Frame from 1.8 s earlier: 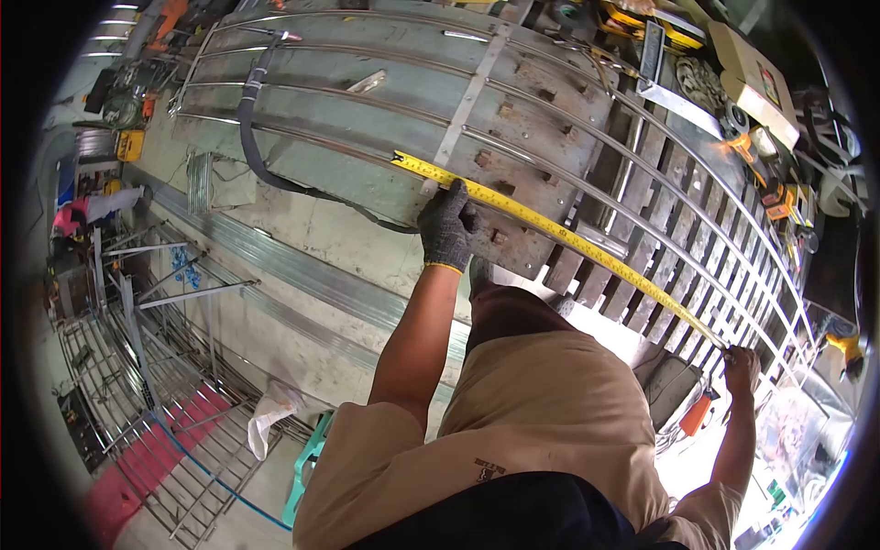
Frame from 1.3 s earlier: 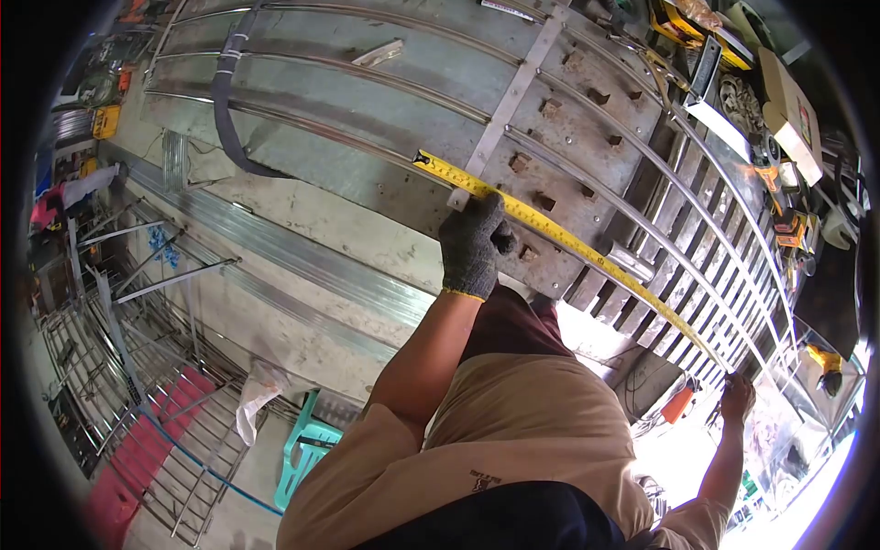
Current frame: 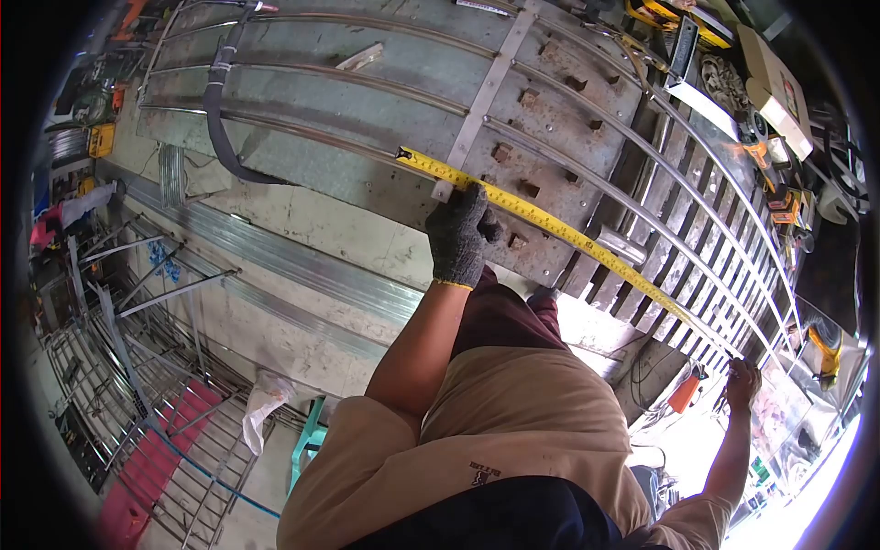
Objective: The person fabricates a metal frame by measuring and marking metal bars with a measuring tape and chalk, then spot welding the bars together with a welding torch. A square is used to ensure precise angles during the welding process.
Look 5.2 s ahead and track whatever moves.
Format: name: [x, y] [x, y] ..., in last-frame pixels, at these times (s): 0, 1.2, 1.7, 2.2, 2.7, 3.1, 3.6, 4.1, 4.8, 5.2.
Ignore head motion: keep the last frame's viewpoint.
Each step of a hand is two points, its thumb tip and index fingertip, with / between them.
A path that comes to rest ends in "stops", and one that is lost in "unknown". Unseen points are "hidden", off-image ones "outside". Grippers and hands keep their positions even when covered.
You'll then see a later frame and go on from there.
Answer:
yellow tape measure with black case: [738, 364] [757, 385] [757, 380] [758, 378] [760, 377] [757, 371] [746, 360] [750, 364] stops
left hand: [478, 184]/[481, 205] [458, 168]/[451, 201] [438, 162]/[431, 192] [432, 160]/[432, 189] [448, 164]/[452, 187] [436, 162]/[445, 174] [742, 350]/[753, 336] [740, 354]/[734, 343] stops

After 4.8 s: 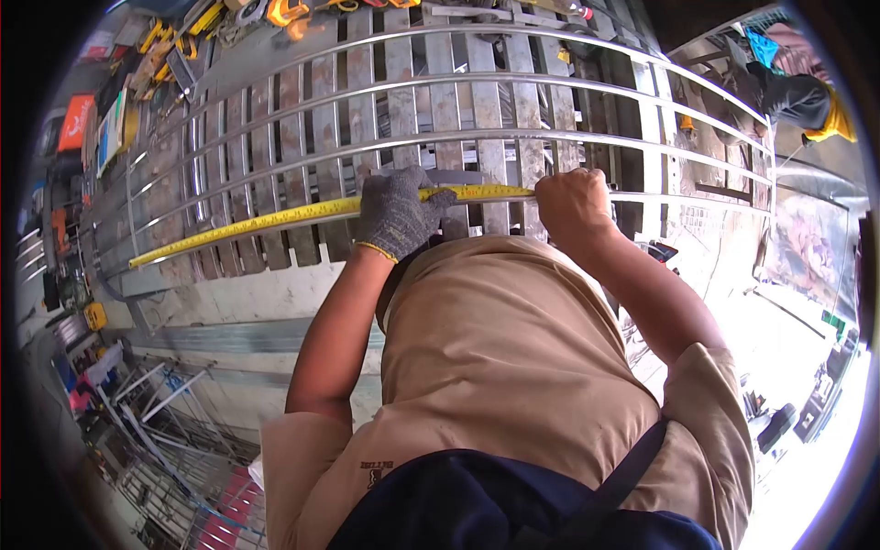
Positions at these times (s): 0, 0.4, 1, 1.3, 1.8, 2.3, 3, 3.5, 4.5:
yellow tape measure with black case: [545, 192] [549, 191] [564, 201] [584, 210] [582, 209] [583, 204] stops
red and white marker pen: hidden hidden hidden hidden hidden hidden outside [566, 67] [517, 210]
right hand: [551, 198]/[554, 206] [559, 197]/[559, 201] [550, 176]/[562, 170] [601, 116]/[602, 119] [598, 32]/[601, 36] outside outside [561, 73]/[545, 49] [501, 214]/[494, 202]

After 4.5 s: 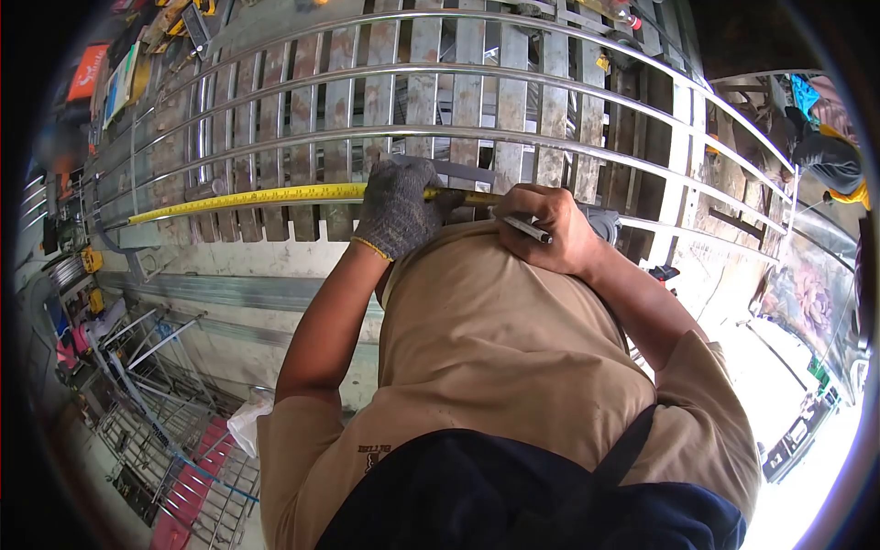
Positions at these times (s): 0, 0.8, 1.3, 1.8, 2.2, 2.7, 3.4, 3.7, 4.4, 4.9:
red and white marker pen: [525, 228] [520, 227] [519, 226] [520, 228] [554, 208] [606, 204] outside hidden hidden hidden
right hand: [508, 229]/[503, 216] [503, 229]/[502, 217] [503, 228]/[500, 215] [503, 232]/[501, 217] [542, 218]/[534, 199] [563, 239]/[599, 200] outside outside outside outside

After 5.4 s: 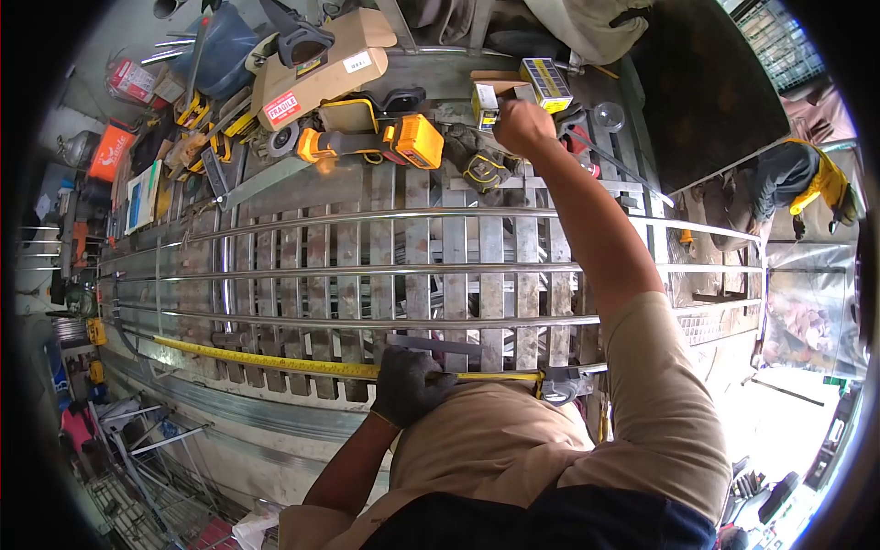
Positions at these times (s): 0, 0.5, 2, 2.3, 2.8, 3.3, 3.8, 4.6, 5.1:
yellow tape measure with black case: [561, 385] [560, 385] [530, 408] [521, 402] [504, 414] [483, 443] [490, 440] [465, 491] [481, 467]
red and white marker pen: hidden [565, 68] [542, 376] [529, 383] hidden hidden hidden hidden hidden
left hand: [456, 381]/[438, 371] [453, 378]/[435, 368] [438, 388]/[424, 381] [399, 382]/[382, 368] [293, 374]/[287, 360] [239, 369]/[236, 355] [238, 368]/[230, 353] [196, 357]/[171, 351] [202, 343]/[209, 344]
right hand: [503, 118]/[510, 115] [561, 78]/[570, 79] [531, 406]/[529, 396] [518, 397]/[517, 395] [516, 386]/[514, 396] [538, 399]/[533, 389] [551, 390]/[546, 366] [574, 415]/[572, 386] [570, 403]/[565, 377]

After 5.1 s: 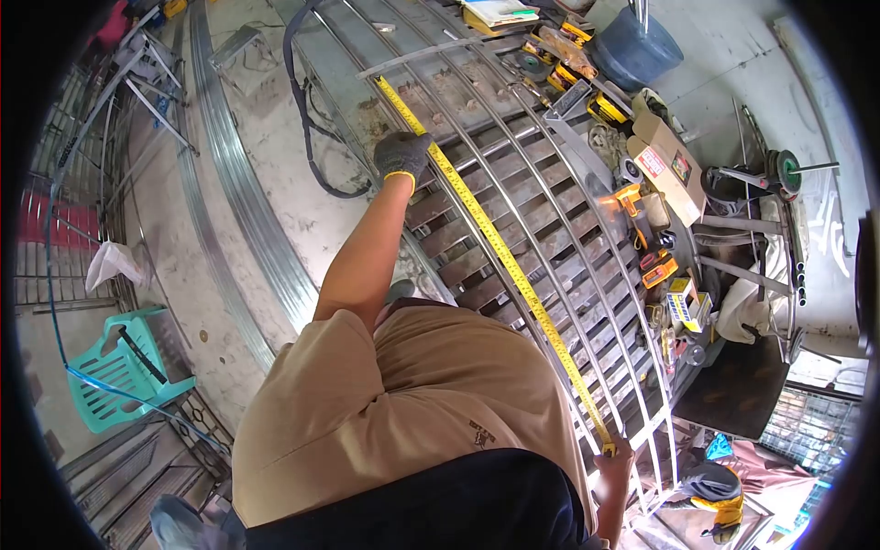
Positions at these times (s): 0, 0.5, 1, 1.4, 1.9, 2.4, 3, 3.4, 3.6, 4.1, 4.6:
yellow tape measure with black case: [609, 448] [608, 441] [605, 442] [605, 442] [603, 441] [605, 442] [614, 428] [608, 442] [598, 447] [588, 446] [589, 446]
left hand: [429, 136]/[419, 142] [420, 131]/[420, 143] [423, 134]/[421, 138] [421, 134]/[420, 138] [419, 134]/[420, 137] [418, 134]/[418, 137] [416, 139]/[425, 141] [401, 121]/[406, 125] [400, 119]/[406, 121] stops
right hand: [600, 456]/[610, 440] [600, 451]/[609, 435] [596, 452]/[606, 435] [597, 452]/[609, 433] [598, 449]/[606, 435] [598, 449]/[609, 433] [609, 431]/[608, 434] [609, 438]/[610, 440] [601, 441]/[602, 444] stops

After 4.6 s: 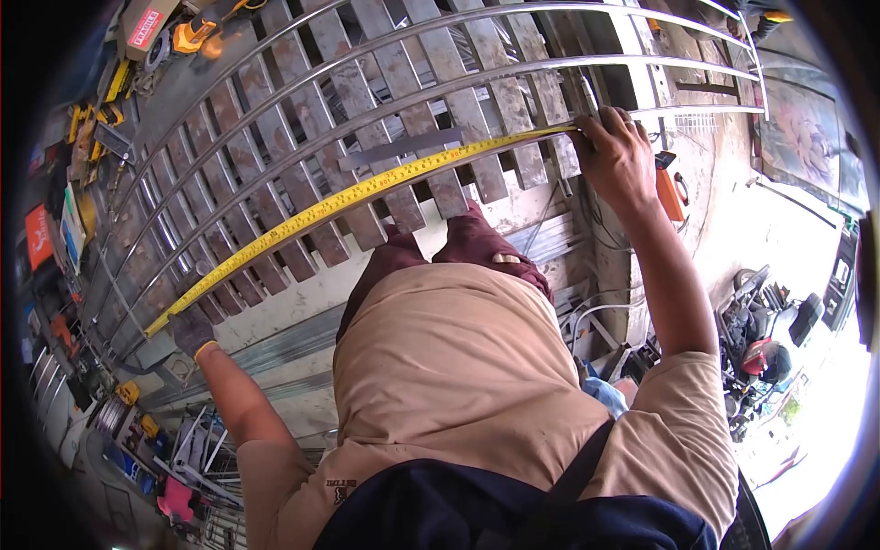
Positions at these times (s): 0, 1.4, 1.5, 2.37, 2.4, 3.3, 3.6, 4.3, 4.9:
yellow tape measure with black case: [586, 132] [500, 18] outside outside outside outside stops
red and white marker pen: [591, 102] outside outside outside outside [374, 140] hidden outside [368, 128]
left hand: [168, 314]/[169, 305] [278, 309]/[277, 276] [254, 315]/[264, 293] [290, 337]/[264, 327] [287, 333]/[260, 323] [378, 272]/[353, 246] [337, 324]/[307, 313] [329, 313]/[305, 295] [299, 291]/[285, 255]
right hand: [576, 136]/[580, 124] [413, 89]/outside outside outside outside [415, 164]/[350, 142] outside outside [368, 197]/[274, 159]

